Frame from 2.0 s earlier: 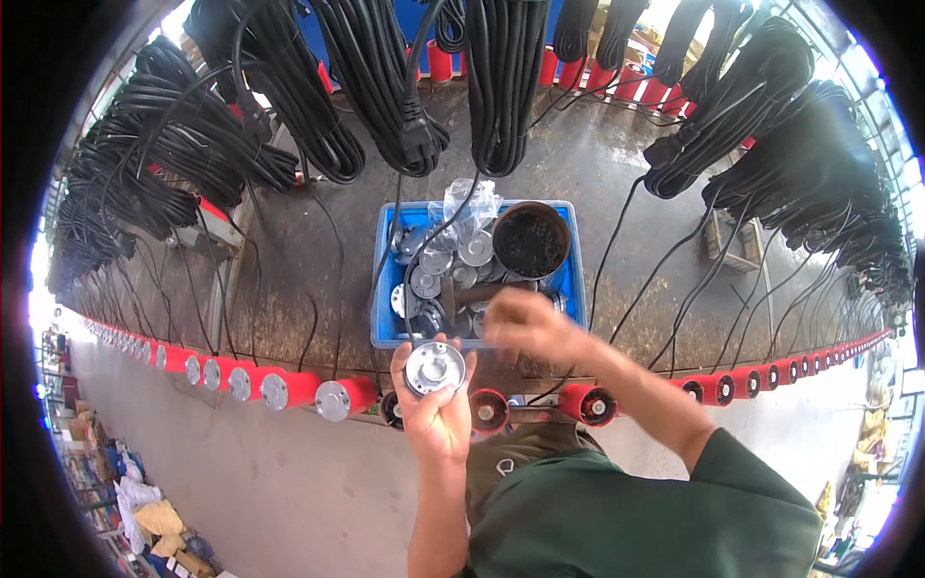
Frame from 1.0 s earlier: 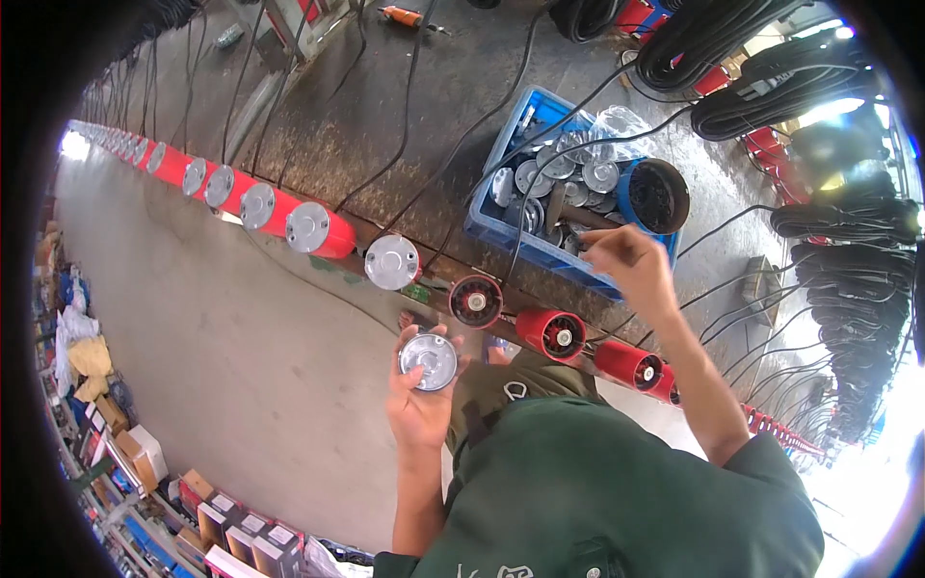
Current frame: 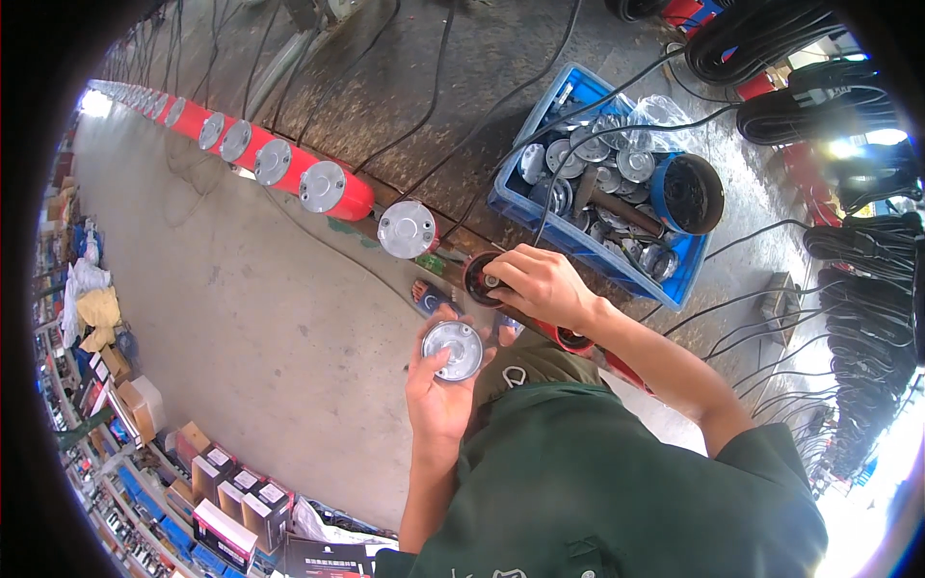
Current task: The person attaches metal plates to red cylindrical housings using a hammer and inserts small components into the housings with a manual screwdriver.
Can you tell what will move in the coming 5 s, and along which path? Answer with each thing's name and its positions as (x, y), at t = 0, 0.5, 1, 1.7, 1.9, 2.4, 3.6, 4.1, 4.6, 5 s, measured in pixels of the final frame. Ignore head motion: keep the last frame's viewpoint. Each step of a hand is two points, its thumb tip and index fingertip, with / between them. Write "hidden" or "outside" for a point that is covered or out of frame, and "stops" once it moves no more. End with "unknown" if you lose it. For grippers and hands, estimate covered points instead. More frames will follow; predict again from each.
round silver metal plate: (452, 351) (472, 328) (511, 367) (517, 374) (527, 345) (529, 282) (496, 282) stops
left hand: (439, 349)/(440, 314) (427, 314)/(458, 290) (467, 333)/(508, 330) (486, 341)/(525, 342) (488, 329)/(503, 329) (474, 292)/(463, 295) (505, 313)/(468, 256) (503, 311)/(479, 266) stops
right hand: (498, 297)/(492, 272) (523, 342)/(503, 324) (555, 377)/(539, 345) (559, 371)/(543, 354) (560, 352)/(551, 325) (553, 282)/(551, 266) (535, 283)/(525, 265) (528, 285)/(518, 267) (525, 284)/(517, 269) (573, 228)/(571, 216)

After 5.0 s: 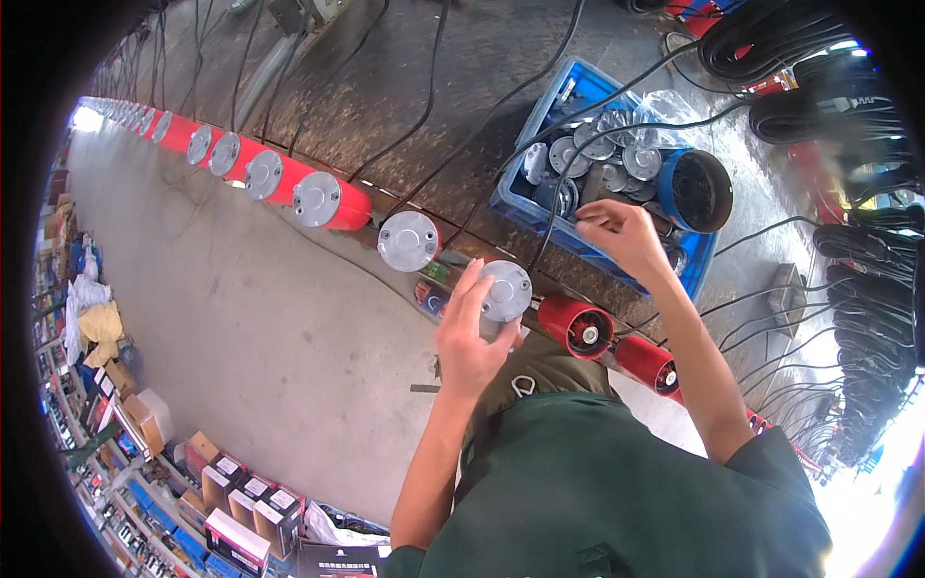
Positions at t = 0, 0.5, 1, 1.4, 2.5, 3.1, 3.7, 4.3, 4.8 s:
wooden-handled hammer: (603, 197) (603, 197) (603, 197) (603, 197) (655, 236) (558, 294) (544, 284) (613, 174) (596, 172)
left hand: (510, 319)/(489, 278) (509, 324)/(495, 286) (506, 322)/(497, 288) (504, 319)/(498, 289) (540, 294)/(478, 252) (540, 289)/(484, 253) (546, 287)/(479, 252) (527, 285)/(471, 255) (526, 284)/(470, 256)
right hand: (580, 231)/(578, 218) (585, 247)/(582, 228) (531, 286)/(523, 264) (532, 290)/(524, 272) (642, 266)/(650, 280) (556, 318)/(575, 309) (557, 315)/(568, 296) (609, 206)/(617, 193) (631, 259)/(641, 229)

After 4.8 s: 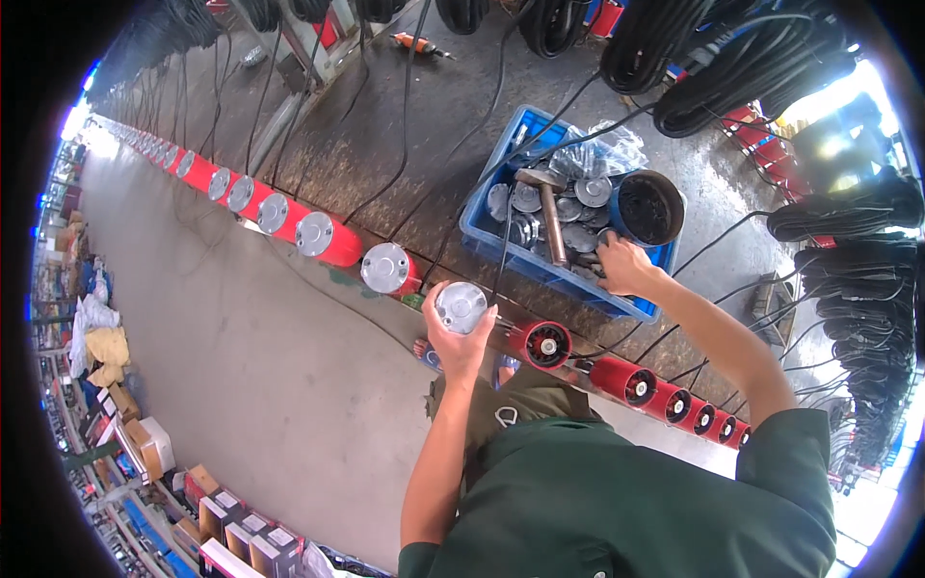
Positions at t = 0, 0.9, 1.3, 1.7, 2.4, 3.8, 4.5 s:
round silver metal plate: (461, 306) (482, 309) (484, 308) (485, 308) (487, 306) (490, 301) (491, 297)
dark-handled pliers: (590, 270) (530, 287) (542, 328) (552, 293) (516, 295) (519, 293) (527, 277)
left hand: (492, 308)/(442, 284) (515, 316)/(466, 281) (517, 314)/(465, 279) (517, 315)/(468, 278) (518, 314)/(472, 278) stops
right hand: (599, 285)/(607, 256) (560, 272)/(535, 260) (557, 375)/(560, 362) (601, 332)/(579, 306) (557, 279)/(516, 264) (564, 320)/(541, 293) (579, 276)/(518, 253)

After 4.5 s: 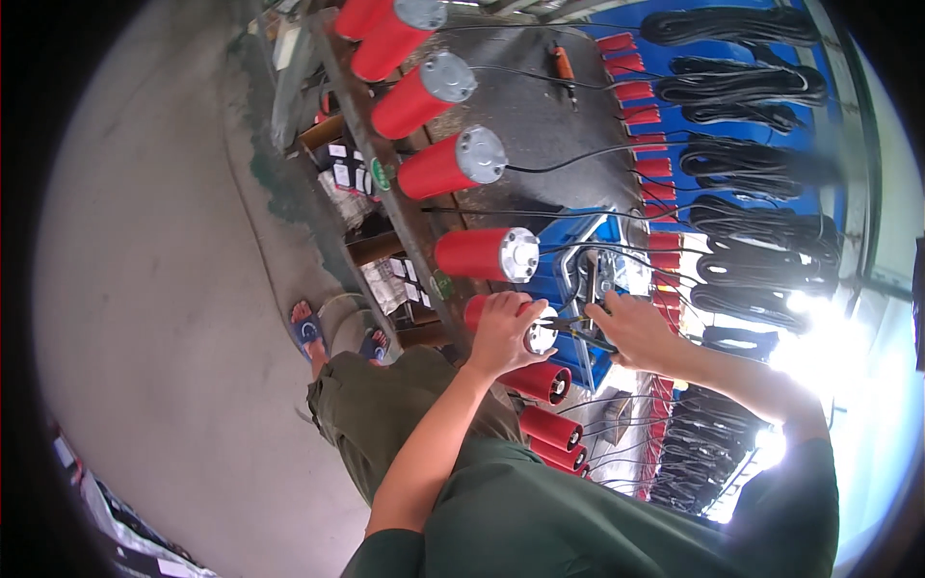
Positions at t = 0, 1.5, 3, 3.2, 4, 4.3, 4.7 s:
round silver metal plate: hidden hidden hidden hidden (556, 340) (558, 335) (599, 351)
dark-handled pliers: (577, 329) (563, 348) hidden hidden hidden hidden hidden
left hand: (548, 348)/(546, 304) (547, 349)/(546, 304) (554, 332)/(559, 323) (542, 323)/(544, 317) (564, 333)/(557, 318) (562, 329)/(553, 318) (606, 333)/(609, 337)
right hand: (616, 350)/(592, 312) (596, 379)/(587, 368) (626, 326)/(629, 318) (612, 325)/(616, 319) (624, 312)/(623, 308) (607, 313)/(607, 307) (627, 306)/(625, 304)

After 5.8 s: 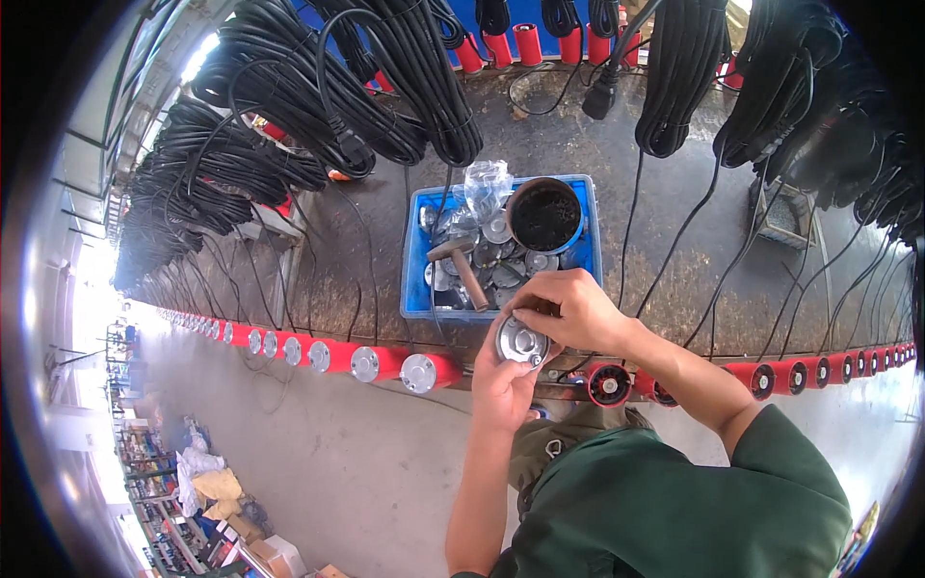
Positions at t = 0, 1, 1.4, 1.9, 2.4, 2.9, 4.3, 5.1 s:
round silver metal plate: (522, 340) (484, 349) (461, 384) (426, 412) (438, 436) (449, 453) (464, 437) (467, 431)
thin black rubber O-ring: (522, 334) (484, 349) hidden hidden hidden hidden hidden hidden
left hand: (525, 366)/(518, 300) (499, 369)/(451, 322) (446, 394)/(438, 354) (412, 415)/(417, 383) (423, 437)/(421, 412) (434, 456)/(426, 434) (453, 438)/(449, 418) (455, 430)/(452, 408)
right hand: (525, 314)/(519, 300) (519, 357)/(524, 345) (546, 195)/(554, 196) (558, 192)/(561, 184) (581, 196)/(584, 193) (564, 197)/(564, 194) (516, 390)/(507, 382) (511, 389)/(497, 370)

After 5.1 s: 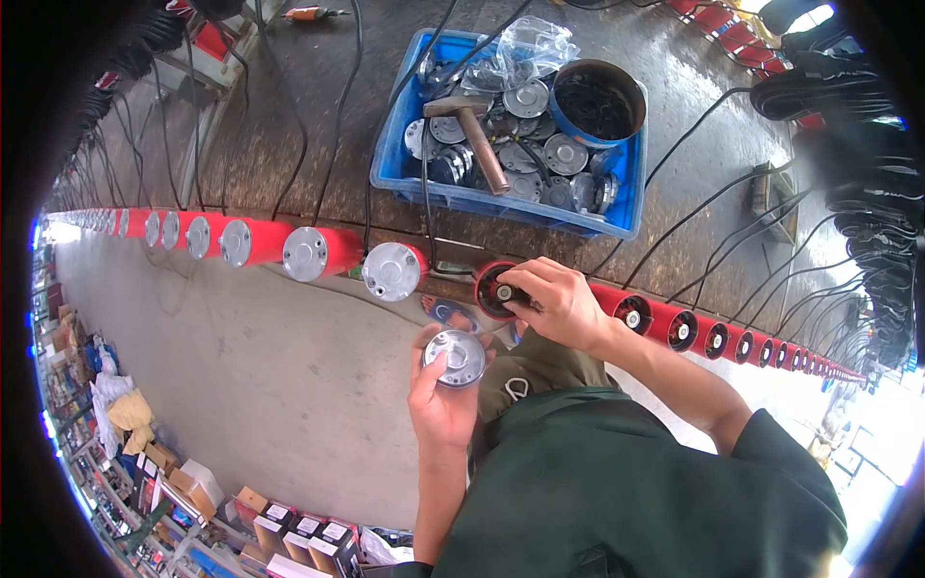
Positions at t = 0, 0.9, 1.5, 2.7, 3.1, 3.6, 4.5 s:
round silver metal plate: (454, 358) (498, 348) (508, 298) (505, 295) (506, 295) (510, 291) (519, 285)
wooden-handled hammer: (474, 133) (474, 133) (474, 133) (474, 133) (474, 133) (484, 117) (547, 302)
left hand: (439, 358)/(431, 325) (494, 354)/(482, 320) (524, 328)/(478, 266) (520, 320)/(492, 271) (519, 318)/(493, 275) (538, 317)/(484, 256) (547, 306)/(495, 252)
right hand: (513, 305)/(503, 279) (525, 361)/(525, 335) (531, 299)/(533, 283) (538, 304)/(529, 280) (539, 283)/(533, 267) (491, 151)/(503, 136) (565, 327)/(574, 311)

